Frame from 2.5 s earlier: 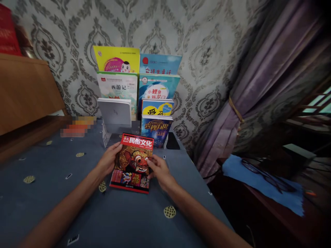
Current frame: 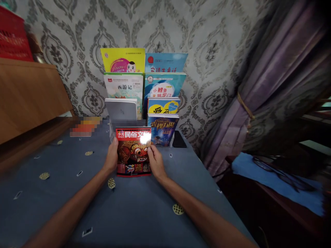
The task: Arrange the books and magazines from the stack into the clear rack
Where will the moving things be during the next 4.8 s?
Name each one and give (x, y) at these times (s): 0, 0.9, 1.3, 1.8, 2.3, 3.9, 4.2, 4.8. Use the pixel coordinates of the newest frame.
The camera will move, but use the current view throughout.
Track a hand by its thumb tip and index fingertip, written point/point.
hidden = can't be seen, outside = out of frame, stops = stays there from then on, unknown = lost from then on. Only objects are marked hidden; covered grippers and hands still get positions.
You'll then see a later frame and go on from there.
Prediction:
red magazine with mask cover: (133, 152) (133, 151) (134, 151) (134, 154) (131, 152) (120, 106) stops
left hand: (116, 137)/(126, 136) (117, 136)/(127, 136) (124, 155)/(128, 142) (123, 158)/(129, 145) (119, 156)/(125, 143) (110, 112)/(109, 101) stops
right hand: (148, 147)/(145, 152) (147, 147)/(144, 150) (147, 147)/(143, 149) (147, 148)/(143, 151) (144, 146)/(141, 149) (135, 107)/(131, 107) (135, 106)/(131, 106) (134, 109)/(132, 111)

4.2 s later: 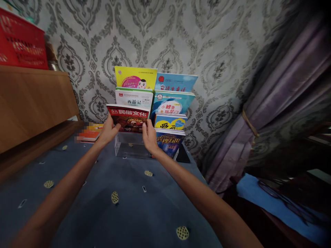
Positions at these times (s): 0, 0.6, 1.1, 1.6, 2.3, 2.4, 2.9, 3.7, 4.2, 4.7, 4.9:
left hand: (119, 124)/(118, 113) (120, 125)/(120, 114) (121, 125)/(119, 115) (122, 125)/(120, 116) (122, 125)/(120, 118) (122, 125)/(120, 117) (119, 124)/(119, 119) (118, 123)/(118, 117) (118, 123)/(118, 121) stops

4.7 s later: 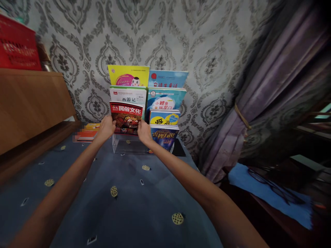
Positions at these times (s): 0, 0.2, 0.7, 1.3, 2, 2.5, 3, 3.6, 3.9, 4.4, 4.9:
left hand: (114, 121)/(113, 119) (114, 121)/(113, 119) (114, 120)/(113, 119) (113, 120)/(114, 120) (119, 124)/(114, 119) stops
right hand: (140, 122)/(138, 123) (140, 122)/(138, 122) (140, 121)/(138, 121) (140, 122)/(138, 121) (140, 124)/(138, 120) (139, 134)/(138, 123) (140, 131)/(139, 119) (141, 134)/(139, 123) stops

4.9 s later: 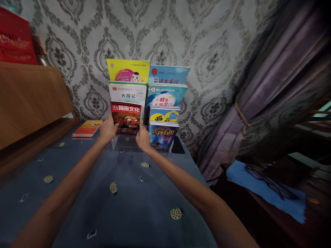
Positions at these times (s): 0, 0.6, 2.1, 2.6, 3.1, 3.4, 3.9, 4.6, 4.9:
left hand: (117, 123)/(113, 118) (116, 122)/(112, 117) (116, 125)/(113, 120) (115, 124)/(113, 120) (112, 111)/(114, 108) (111, 108)/(114, 113) (111, 109)/(110, 101) (112, 108)/(113, 103) (112, 108)/(113, 103)
right hand: (140, 133)/(137, 124) (139, 133)/(139, 119) (139, 133)/(138, 119) (139, 133)/(136, 121) (137, 113)/(137, 106) (140, 110)/(137, 108) (140, 110)/(138, 108) (140, 112)/(138, 103) (138, 110)/(138, 109)

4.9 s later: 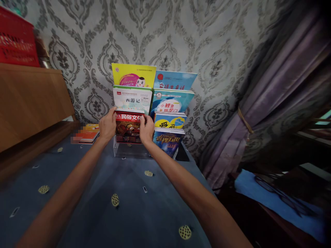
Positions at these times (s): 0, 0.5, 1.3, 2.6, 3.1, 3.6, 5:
orange and yellow paperback: (86, 134) (86, 134) (86, 134) (89, 131) (88, 132) hidden (87, 160)
left hand: (115, 113)/(116, 108) (115, 114)/(116, 108) (116, 120)/(108, 109) (94, 139)/(91, 139) (97, 142)/(95, 138) unknown
right hand: (142, 116)/(141, 114) (144, 118)/(140, 115) (138, 143)/(136, 133) (133, 176)/(128, 172) stops

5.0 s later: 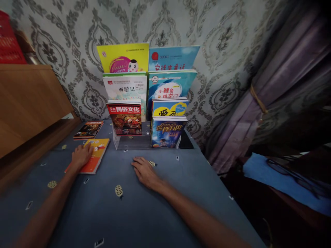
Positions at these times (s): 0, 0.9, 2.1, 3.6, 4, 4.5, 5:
orange and yellow paperback: (90, 156) (136, 201) (139, 199) (143, 200) (143, 205) (144, 227) (149, 195)
left hand: (92, 146)/(89, 143) (125, 182)/(125, 180) (151, 176)/(156, 167) (131, 233)/(134, 198) (131, 237)/(135, 208) outside/(133, 232) (121, 181)/(132, 167)
right hand: (135, 168)/(130, 165) (137, 165)/(132, 161) (159, 166)/(153, 160) (158, 204)/(147, 195) outside/(146, 218) outside/(150, 236) (166, 195)/(161, 193)

